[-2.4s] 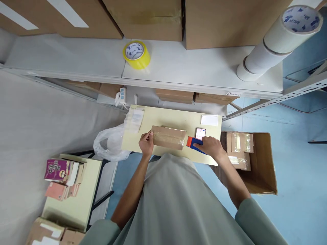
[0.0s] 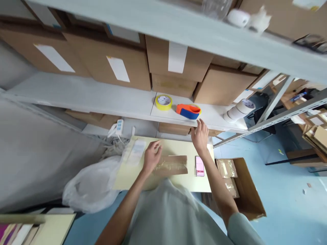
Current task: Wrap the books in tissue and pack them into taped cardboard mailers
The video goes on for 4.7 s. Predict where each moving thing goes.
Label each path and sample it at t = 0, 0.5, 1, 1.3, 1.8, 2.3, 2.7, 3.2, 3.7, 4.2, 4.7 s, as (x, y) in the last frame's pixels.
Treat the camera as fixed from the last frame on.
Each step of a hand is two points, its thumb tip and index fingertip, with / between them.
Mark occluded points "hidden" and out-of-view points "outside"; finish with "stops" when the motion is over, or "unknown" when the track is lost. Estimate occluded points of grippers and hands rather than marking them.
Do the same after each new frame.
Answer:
small cardboard mailer box: (171, 165) (171, 164) (172, 163) (172, 154) (168, 162) (171, 153) (172, 155) (168, 158) stops
left hand: (160, 146)/(161, 142) (165, 167)/(159, 166) (158, 164)/(158, 167) (158, 169)/(158, 165) (151, 169)/(153, 161) (156, 158)/(153, 154) (162, 158)/(155, 153) (150, 158)/(150, 157) (146, 152)/(146, 152) (135, 149)/(124, 150) (137, 151)/(134, 148)
right hand: (193, 128)/(196, 122) (180, 164)/(186, 165) (188, 163)/(185, 164) (186, 169)/(184, 167) (185, 164)/(184, 162) (188, 159)/(186, 158) (188, 153)/(189, 153) (187, 160)/(186, 165) (188, 160)/(188, 164) (192, 168)/(192, 170) (191, 171)/(193, 172)

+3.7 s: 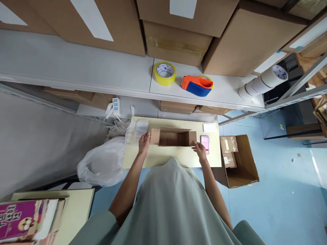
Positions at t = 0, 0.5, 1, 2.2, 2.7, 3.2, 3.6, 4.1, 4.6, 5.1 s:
white tissue-wrapped book: (138, 131) (139, 133) (139, 132) (185, 136) (183, 144) (177, 140) (175, 141) (175, 141) hidden hidden
left hand: (149, 133)/(148, 133) (136, 130)/(125, 131) (139, 132)/(135, 129) (177, 135)/(176, 134) (175, 142)/(176, 140) (170, 146)/(171, 141) (165, 147)/(154, 136) (169, 148)/(163, 135) (164, 139)/(161, 127) (162, 140)/(164, 137)
right hand: (194, 141)/(193, 144) (199, 149)/(198, 150) (199, 152)/(199, 153) (188, 144)/(190, 136) (188, 148)/(190, 137) (189, 148)/(191, 138) (187, 148)/(190, 140) (182, 148)/(183, 141) (185, 140)/(186, 136) (187, 142)/(186, 140)

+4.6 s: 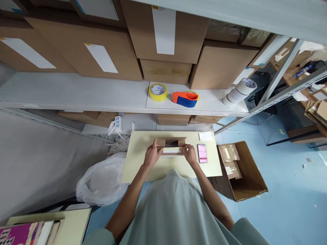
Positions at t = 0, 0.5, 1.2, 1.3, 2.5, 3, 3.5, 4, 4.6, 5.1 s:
small cardboard mailer box: (171, 146) (171, 149) (174, 153) (174, 152) (172, 154) (172, 154) (164, 153) (167, 151) (172, 153) (173, 153)
orange and blue tape dispenser: (185, 99) (185, 99) (185, 99) (185, 99) (184, 98) (176, 128) (169, 150) (167, 161) (168, 154) (166, 154)
left hand: (161, 149)/(158, 138) (159, 150)/(162, 147) (169, 150)/(163, 150) (166, 150)/(161, 151) (170, 115)/(171, 126) (150, 140)/(150, 134) (146, 153)/(150, 147) (147, 157)/(151, 160) (148, 154)/(152, 156) (148, 152)/(152, 156)
right hand: (182, 148)/(183, 145) (184, 151)/(182, 149) (178, 150)/(183, 151) (183, 150)/(184, 151) (181, 103)/(185, 97) (174, 136)/(178, 127) (168, 158)/(170, 150) (164, 168)/(169, 157) (163, 156)/(176, 156) (161, 155)/(172, 154)

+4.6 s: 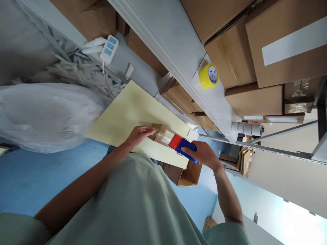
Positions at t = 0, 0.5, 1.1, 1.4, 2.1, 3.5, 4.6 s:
orange and blue tape dispenser: (184, 147) (179, 145) (193, 147) (191, 148) (190, 150) (179, 147) (180, 146)
left hand: (157, 131)/(153, 133) (153, 127)/(150, 131) (151, 127)/(150, 130) (154, 129)/(154, 132) (163, 140)/(166, 132) (169, 140)/(161, 126) (172, 136)/(156, 126)
right hand: (182, 148)/(192, 154) (174, 143)/(185, 148) (187, 142)/(199, 151) (184, 144)/(199, 152) (185, 147)/(199, 156) (186, 149)/(187, 149) (185, 149)/(184, 149)

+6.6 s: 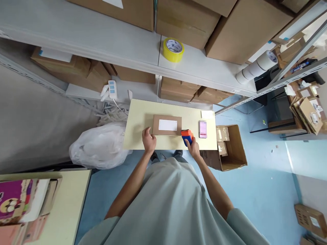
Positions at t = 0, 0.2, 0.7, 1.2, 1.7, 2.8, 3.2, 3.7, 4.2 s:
orange and blue tape dispenser: hidden (190, 138) (191, 139) (187, 136) (188, 136) (178, 144) (188, 136) (187, 125) (180, 142)
left hand: (152, 136)/(152, 126) (162, 129)/(164, 121) (180, 122)/(180, 117) (180, 122)/(179, 116) (180, 122)/(180, 116) (176, 131)/(180, 128) (175, 131)/(177, 127) (175, 129)/(177, 126) (171, 121)/(167, 119)

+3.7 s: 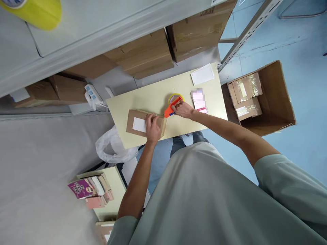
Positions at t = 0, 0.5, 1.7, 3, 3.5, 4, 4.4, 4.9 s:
small cardboard mailer box: (146, 125) (146, 126) (150, 128) (150, 128) (150, 128) (147, 130) stops
orange and blue tape dispenser: (174, 106) (171, 130) (175, 108) (177, 110) (176, 109) (178, 102) (141, 25) outside
left hand: (153, 122)/(157, 114) (145, 113)/(143, 109) (152, 114)/(144, 108) (163, 126)/(167, 122) (165, 126)/(168, 122) (162, 123)/(166, 119) (121, 57)/(130, 58) (76, 85)/(88, 76)
right hand: (174, 111)/(173, 106) (175, 131)/(170, 130) (179, 111)/(176, 109) (182, 112)/(179, 110) (178, 113)/(177, 111) (172, 109)/(176, 105) (108, 27)/(127, 15) outside

